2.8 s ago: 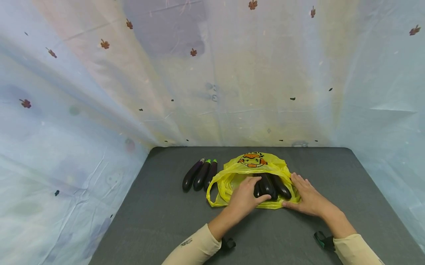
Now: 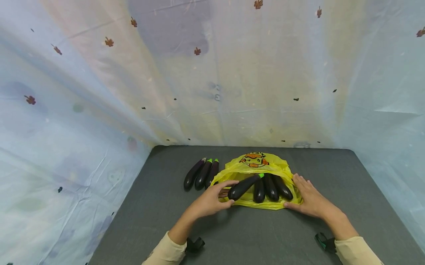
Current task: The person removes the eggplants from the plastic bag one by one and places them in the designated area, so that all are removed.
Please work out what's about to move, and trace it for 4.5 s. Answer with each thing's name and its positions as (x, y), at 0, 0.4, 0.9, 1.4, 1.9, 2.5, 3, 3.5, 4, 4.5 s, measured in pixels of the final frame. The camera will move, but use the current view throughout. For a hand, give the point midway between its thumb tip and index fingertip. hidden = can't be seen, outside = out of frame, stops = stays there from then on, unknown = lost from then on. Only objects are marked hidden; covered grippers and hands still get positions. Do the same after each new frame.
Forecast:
dark purple eggplant: (244, 186) (234, 184) (220, 175) (203, 168) (188, 166) (184, 169) (185, 172) stops
left hand: (235, 193) (224, 190) (210, 183) (194, 176) (180, 174) (176, 176) (176, 178) (176, 178) (183, 174) (201, 176)

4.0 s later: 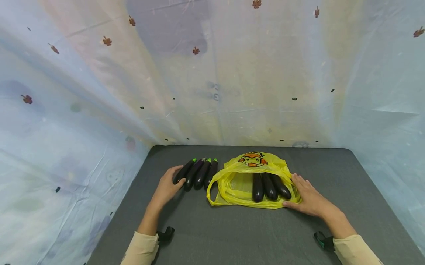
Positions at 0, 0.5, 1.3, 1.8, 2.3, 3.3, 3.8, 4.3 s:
left hand: (181, 174) (199, 175) (225, 182) (238, 186) (246, 189) (255, 192) stops

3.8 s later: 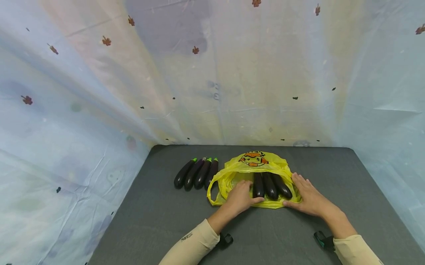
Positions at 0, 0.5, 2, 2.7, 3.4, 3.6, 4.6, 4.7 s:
dark purple eggplant: (258, 186) (257, 185) (241, 187) (235, 189) (227, 186) (224, 184) (199, 170) (196, 169)
left hand: (256, 192) (254, 191) (234, 194) (225, 194) (215, 192) (211, 190) (188, 176) (186, 175)

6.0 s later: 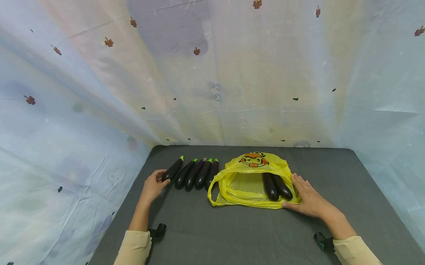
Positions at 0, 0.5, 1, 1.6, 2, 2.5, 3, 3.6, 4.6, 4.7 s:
left hand: (164, 176) (166, 179) (166, 179) (162, 177) (170, 173) (188, 173) (209, 175) (232, 181) (260, 188) (262, 190)

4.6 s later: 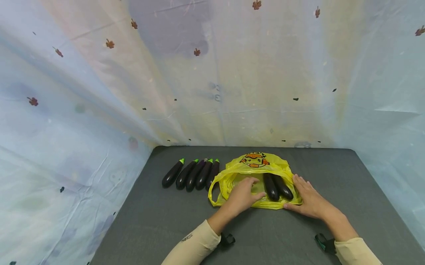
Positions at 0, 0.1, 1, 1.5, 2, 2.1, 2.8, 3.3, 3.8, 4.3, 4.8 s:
dark purple eggplant: (271, 187) (271, 187) (271, 187) (270, 186) (266, 185) (265, 185) (254, 184) (247, 185) (241, 184) (233, 181) (221, 174)
left hand: (261, 189) (262, 190) (269, 194) (268, 194) (264, 193) (262, 192) (247, 190) (238, 192) (230, 191) (221, 189) (208, 183)

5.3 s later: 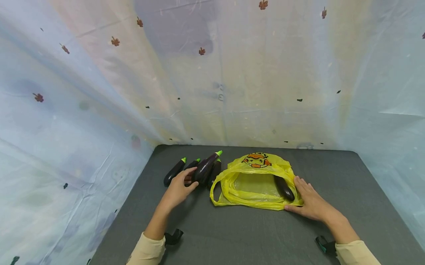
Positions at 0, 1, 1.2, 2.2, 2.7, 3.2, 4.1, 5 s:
dark purple eggplant: (205, 169) (177, 162) (173, 163) (167, 167) (169, 168) (171, 169) (169, 169) (174, 162)
left hand: (194, 176) (168, 171) (163, 171) (156, 174) (157, 175) (160, 175) (159, 175) (178, 168)

